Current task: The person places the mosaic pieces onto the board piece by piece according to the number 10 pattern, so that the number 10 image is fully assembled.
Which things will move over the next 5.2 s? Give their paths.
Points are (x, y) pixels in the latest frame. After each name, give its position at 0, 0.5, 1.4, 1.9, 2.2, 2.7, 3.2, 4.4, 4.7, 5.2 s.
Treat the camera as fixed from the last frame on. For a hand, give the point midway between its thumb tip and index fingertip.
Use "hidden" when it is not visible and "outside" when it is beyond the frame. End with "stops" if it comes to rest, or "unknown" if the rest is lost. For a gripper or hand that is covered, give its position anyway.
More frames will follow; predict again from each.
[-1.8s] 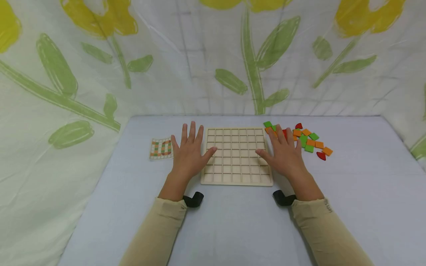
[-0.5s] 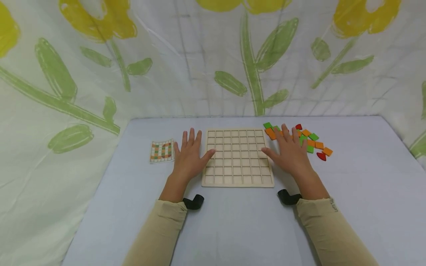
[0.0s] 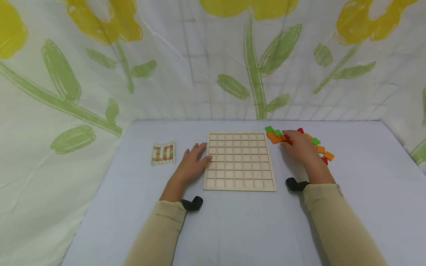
orange square tile: (281, 137) (278, 139) (248, 141) (245, 143) stops
green square tile: (277, 132) (277, 132) (277, 132) (277, 132) (276, 132) (276, 133) (263, 138) (253, 150) stops
right hand: (279, 138) (277, 139) (246, 140) (242, 141) (256, 131) (274, 134) (263, 138) (255, 144) (274, 135) (282, 143)

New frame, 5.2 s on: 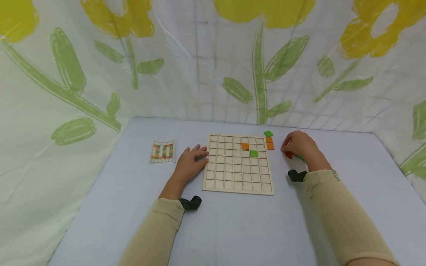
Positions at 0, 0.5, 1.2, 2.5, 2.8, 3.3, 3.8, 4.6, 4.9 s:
red quarter-circle tile: (285, 147) (258, 143) (253, 147) stops
orange square tile: (269, 140) hidden hidden (271, 143) (261, 152) (255, 161) stops
green square tile: (268, 134) (268, 134) (268, 134) (268, 134) (268, 134) (268, 134) (279, 143) (286, 149) (282, 150)
right hand: (281, 148) (256, 142) (253, 141) (268, 143) (259, 151) (253, 160) (262, 149) (278, 148) (276, 149)

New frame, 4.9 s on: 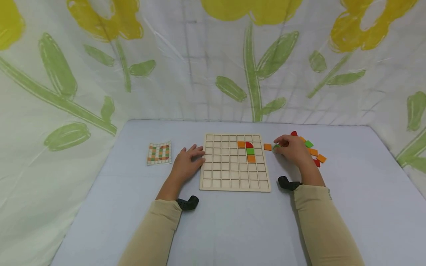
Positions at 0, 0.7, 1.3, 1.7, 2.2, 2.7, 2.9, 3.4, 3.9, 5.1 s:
green square tile: (276, 147) (252, 164) stops
red quarter-circle tile: (286, 153) (286, 153) (286, 153) (286, 153) (285, 154) (278, 152) (263, 164) (253, 174) stops
right hand: (271, 146) (250, 164) (253, 161) (284, 151) (283, 155) (275, 156) (259, 164) (252, 176) (251, 174) (264, 152)

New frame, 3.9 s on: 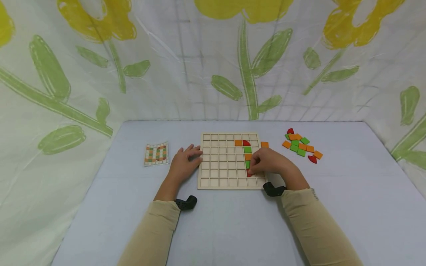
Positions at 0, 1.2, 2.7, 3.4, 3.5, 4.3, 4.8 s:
orange square tile: (265, 145) (266, 151) (242, 173) stops
red quarter-circle tile: (290, 131) (290, 131) (290, 131) (290, 131) (290, 131) (282, 144) (270, 149)
right hand: (248, 172) (261, 150) (238, 173) (281, 139) (281, 139) (277, 145) (264, 151)

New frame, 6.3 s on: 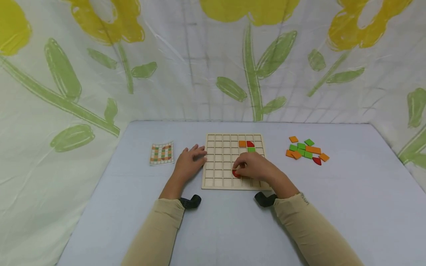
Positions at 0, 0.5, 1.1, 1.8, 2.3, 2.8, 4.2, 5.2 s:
green square tile: (293, 148) (293, 148) (293, 148) (293, 148) (293, 148) (291, 148) (236, 166) (236, 166)
orange square tile: (296, 155) (296, 155) (296, 155) (296, 155) (296, 155) (296, 155) (296, 155) (283, 154)
right hand: (232, 171) (234, 176) (235, 174) (267, 151) (293, 147) (287, 147) (239, 162) (281, 155)

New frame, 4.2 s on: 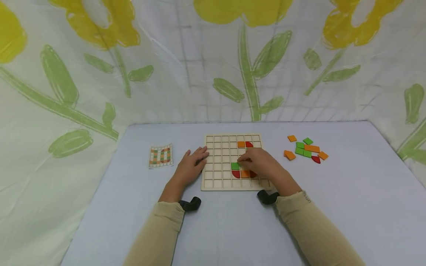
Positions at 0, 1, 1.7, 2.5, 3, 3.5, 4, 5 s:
orange square tile: (291, 156) (281, 154) (237, 155) (233, 158) stops
green square tile: (300, 151) (300, 151) (300, 151) (300, 151) (300, 151) (299, 151) (299, 151) (255, 146)
right hand: (238, 163) (280, 154) (237, 156) (232, 162) (234, 161) (280, 144) (299, 149) (255, 143)

